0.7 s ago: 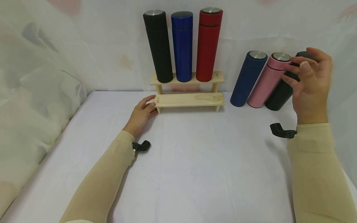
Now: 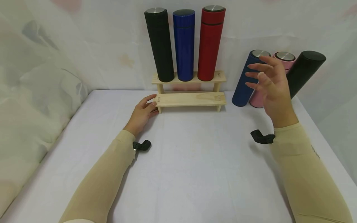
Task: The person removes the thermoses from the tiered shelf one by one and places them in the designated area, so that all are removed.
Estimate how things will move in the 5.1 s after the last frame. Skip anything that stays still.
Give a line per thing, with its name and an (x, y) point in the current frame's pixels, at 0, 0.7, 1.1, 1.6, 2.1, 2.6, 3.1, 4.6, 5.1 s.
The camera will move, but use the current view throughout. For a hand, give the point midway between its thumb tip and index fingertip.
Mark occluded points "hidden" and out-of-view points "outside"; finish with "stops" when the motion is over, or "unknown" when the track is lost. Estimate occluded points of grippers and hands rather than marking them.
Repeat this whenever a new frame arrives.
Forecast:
red thermos: (210, 44) (210, 44) (210, 44) (209, 44) (210, 44) (211, 45) (212, 54) (252, 84) (253, 88)
right hand: (256, 64) (219, 63) (213, 53) (207, 51) (205, 51) (206, 53) (208, 61) (247, 90) (249, 92)

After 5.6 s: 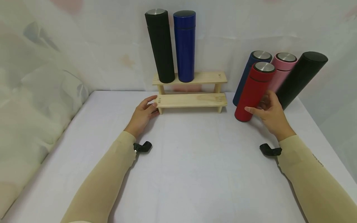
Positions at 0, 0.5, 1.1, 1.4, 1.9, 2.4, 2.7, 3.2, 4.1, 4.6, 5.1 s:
right hand: (249, 96) (251, 96) (251, 96) (254, 94) (266, 90) (275, 86) (278, 83) (285, 80) (286, 79) (263, 87) (229, 98)

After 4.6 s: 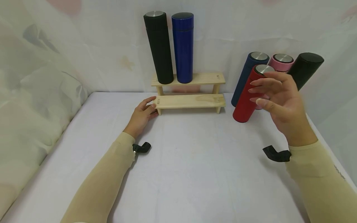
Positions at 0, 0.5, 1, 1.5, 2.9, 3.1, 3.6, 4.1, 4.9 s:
glossy blue thermos with dark lid: (184, 49) (184, 49) (184, 49) (184, 49) (184, 48) (184, 48) (184, 48) (185, 49) (189, 57)
right hand: (260, 88) (227, 98) (207, 84) (198, 66) (181, 55) (180, 55) unknown

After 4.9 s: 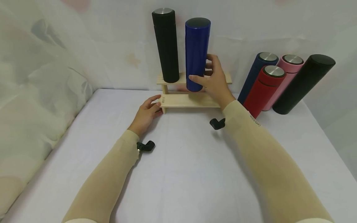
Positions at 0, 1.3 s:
glossy blue thermos with dark lid: (196, 56) (230, 83)
right hand: (192, 63) (223, 93)

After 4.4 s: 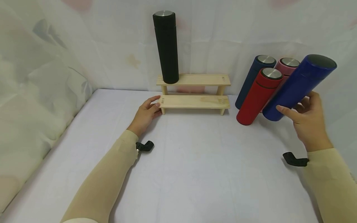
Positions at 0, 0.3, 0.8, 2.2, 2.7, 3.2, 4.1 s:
glossy blue thermos with dark lid: (296, 88) (289, 92) (282, 98) stops
right hand: (286, 98) (281, 100) (275, 104) (275, 105) (278, 105) (293, 103) (312, 92)

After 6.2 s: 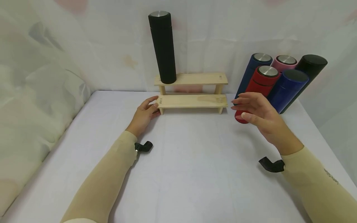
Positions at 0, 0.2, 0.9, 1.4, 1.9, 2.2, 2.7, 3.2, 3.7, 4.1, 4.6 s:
matte black thermos with silver lid: (164, 48) (164, 48) (164, 48) (164, 48) (164, 48) (164, 48) (164, 48) (173, 51) (185, 59) (193, 71) (207, 86)
right hand: (239, 105) (229, 101) (196, 81) (177, 68) (169, 58) (165, 55) (162, 55) (171, 58) (181, 67) (188, 78) (202, 92)

